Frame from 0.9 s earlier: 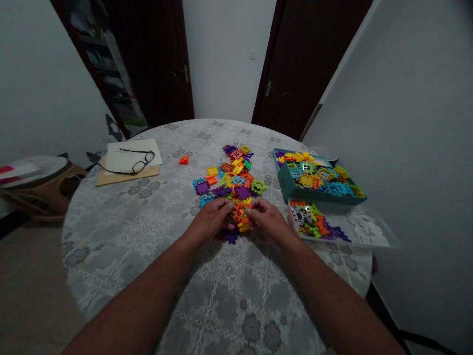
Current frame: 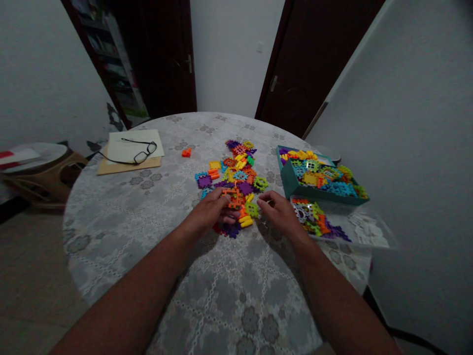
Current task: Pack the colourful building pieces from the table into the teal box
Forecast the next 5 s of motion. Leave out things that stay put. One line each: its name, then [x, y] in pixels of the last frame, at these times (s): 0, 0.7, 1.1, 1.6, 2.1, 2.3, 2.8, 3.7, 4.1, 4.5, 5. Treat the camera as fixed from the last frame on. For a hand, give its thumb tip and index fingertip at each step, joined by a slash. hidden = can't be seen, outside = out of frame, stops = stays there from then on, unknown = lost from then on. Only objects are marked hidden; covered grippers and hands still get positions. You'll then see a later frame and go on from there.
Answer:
red gear ring piece: [220, 228] [220, 228] [220, 228] [220, 228] [220, 228] [220, 228] [220, 228] [220, 228] [220, 237] [247, 200] [244, 199]
stack of orange, green and purple pieces: [235, 199] [233, 202] [242, 208] [239, 208] [222, 191] [224, 193] [230, 202] [225, 193] [223, 190] [232, 197] [237, 197]
left hand: [234, 198]/[233, 196] [233, 201]/[230, 198] [242, 208]/[242, 207] [239, 208]/[240, 208] [220, 191]/[222, 188] [224, 194]/[226, 189] [230, 193]/[236, 197] [226, 191]/[228, 188] [224, 190]/[227, 185] [236, 197]/[238, 196] [242, 207]/[240, 203]
right hand: [256, 202]/[258, 203] [264, 199]/[260, 204] [252, 205]/[251, 214] [249, 207]/[246, 205] [235, 236]/[235, 230] [242, 223]/[240, 222] [253, 206]/[251, 204] [228, 238]/[219, 226] [222, 248]/[219, 233] [240, 213]/[242, 197] [247, 210]/[248, 189]

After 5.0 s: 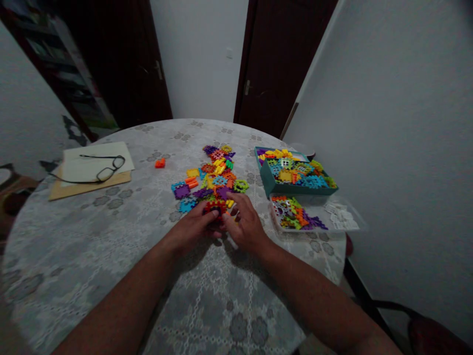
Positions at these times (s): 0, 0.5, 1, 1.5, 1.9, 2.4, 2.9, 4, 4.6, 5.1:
red gear ring piece: [216, 208] [216, 213] [222, 214] [266, 189] [315, 169] [306, 170] [300, 167] [291, 166] stops
left hand: [221, 214]/[220, 210] [221, 224]/[225, 211] [228, 222]/[230, 207] [225, 210]/[220, 203] [221, 208]/[218, 205] [210, 203]/[207, 202] [206, 200]/[204, 200] [184, 198]/[187, 196] [198, 223]/[196, 213] [201, 222]/[199, 218]
right hand: [226, 217]/[225, 195] [223, 219]/[215, 207] [223, 220]/[217, 209] [264, 189]/[264, 181] [314, 167]/[315, 168] [304, 167]/[305, 169] [298, 162]/[302, 164] [252, 203]/[248, 198] [228, 232]/[230, 231] [225, 223]/[224, 220]

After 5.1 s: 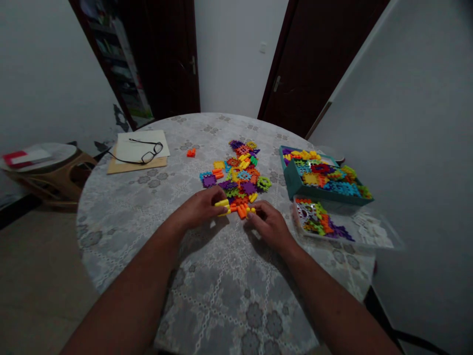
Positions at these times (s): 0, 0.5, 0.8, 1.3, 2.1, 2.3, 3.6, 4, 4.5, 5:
bunch of yellow and orange connectors: [246, 210] [250, 210] [254, 208] [255, 205] [261, 207] [261, 205] [254, 211] [256, 209] [306, 145] [296, 155]
left hand: [226, 209]/[224, 206] [245, 210]/[248, 204] [244, 216]/[247, 210] [247, 216]/[250, 205] [231, 209]/[232, 209] [229, 206]/[230, 205] [252, 219]/[254, 212] [250, 222]/[256, 202] [226, 192]/[229, 186] [224, 193]/[227, 189]
right hand: [249, 214]/[247, 212] [250, 213]/[250, 203] [256, 211]/[256, 208] [261, 205]/[261, 199] [256, 208]/[258, 199] [256, 205]/[258, 198] [258, 202]/[249, 198] [246, 211]/[245, 202] [295, 153]/[298, 141] [302, 158]/[295, 151]

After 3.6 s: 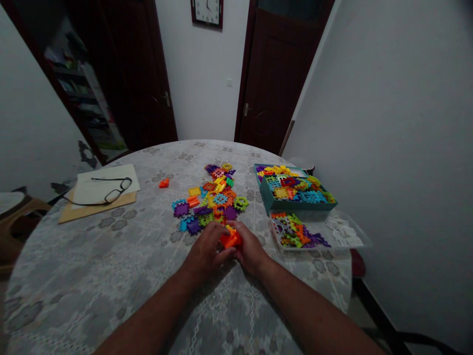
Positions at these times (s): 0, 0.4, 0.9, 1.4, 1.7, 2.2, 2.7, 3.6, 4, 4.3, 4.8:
bunch of yellow and orange connectors: [231, 238] [232, 235] [270, 165] [269, 171] stops
stack of green, purple and orange gear pieces: hidden hidden hidden hidden hidden hidden hidden [211, 220] [223, 230] [217, 224] [209, 224]
left hand: [230, 247]/[231, 239] [229, 250]/[231, 227] [200, 223]/[203, 215] [199, 224]/[202, 218] [199, 223]/[202, 219] [197, 223]/[201, 217] [208, 232]/[209, 222] [212, 223]/[209, 222] [225, 239]/[224, 230] [215, 226]/[214, 220] [207, 224]/[206, 218]
right hand: [233, 227]/[226, 224] [222, 239]/[221, 229] [263, 173]/[264, 162] [275, 174]/[268, 168] [278, 172]/[275, 168] [246, 197]/[240, 196] [231, 229]/[226, 217] [237, 224]/[236, 214] [228, 233]/[225, 220] [230, 232]/[225, 219] [229, 235]/[225, 233]

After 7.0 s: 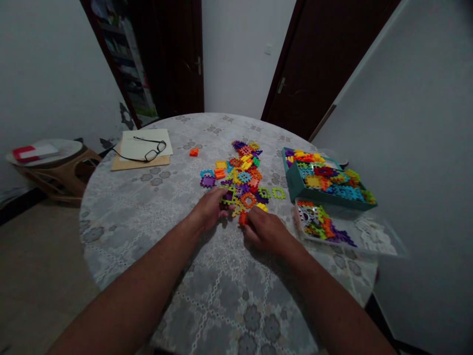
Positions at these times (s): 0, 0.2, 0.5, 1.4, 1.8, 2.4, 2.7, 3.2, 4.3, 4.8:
stack of green, purple and orange gear pieces: [229, 197] [232, 200] [244, 216] [230, 203] [230, 203] [237, 202] [222, 194] [227, 201] [230, 196] [231, 198]
yellow triangle piece: [238, 209] [238, 209] [238, 209] [238, 209] [238, 209] [238, 209] [238, 209] [245, 205] [266, 193] [289, 224]
left hand: [229, 189]/[229, 192] [232, 189]/[232, 195] [249, 202]/[244, 208] [232, 191]/[233, 194] [231, 189]/[235, 194] [246, 205]/[245, 201] [225, 192]/[225, 188] [231, 188]/[232, 191] [235, 197]/[235, 191] [236, 196]/[234, 192]
right hand: [247, 226]/[247, 227] [254, 218]/[253, 223] [247, 208]/[250, 215] [252, 211]/[249, 209] [252, 210]/[251, 210] [243, 216]/[239, 209] [244, 214]/[240, 207] [248, 211]/[245, 208] [271, 198]/[269, 198] [309, 222]/[305, 224]

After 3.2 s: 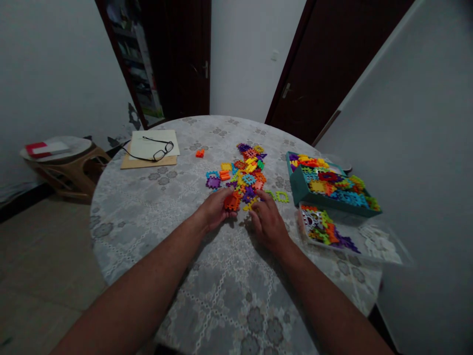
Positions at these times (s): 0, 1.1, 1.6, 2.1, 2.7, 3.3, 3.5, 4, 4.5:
stack of green, purple and orange gear pieces: [232, 202] [234, 197] [236, 199] [237, 198] [241, 200] [244, 202] [244, 202] [252, 206] [280, 198]
yellow triangle piece: [250, 206] [272, 196] [293, 226] [282, 229] [279, 247] [329, 230] [319, 227] hidden hidden
left hand: [236, 189]/[237, 192] [240, 198]/[240, 193] [241, 197]/[239, 194] [244, 198]/[240, 194] [250, 204]/[245, 198] [250, 205]/[245, 201] [250, 206]/[245, 202] [255, 216]/[258, 202] [258, 212]/[258, 200]
right hand: [252, 213]/[249, 210] [276, 200]/[273, 200] [313, 225]/[309, 227] [284, 237]/[281, 231] [285, 257]/[278, 249] [330, 232]/[328, 233] [327, 230]/[325, 232] [259, 215]/[256, 199] [284, 196]/[281, 188]

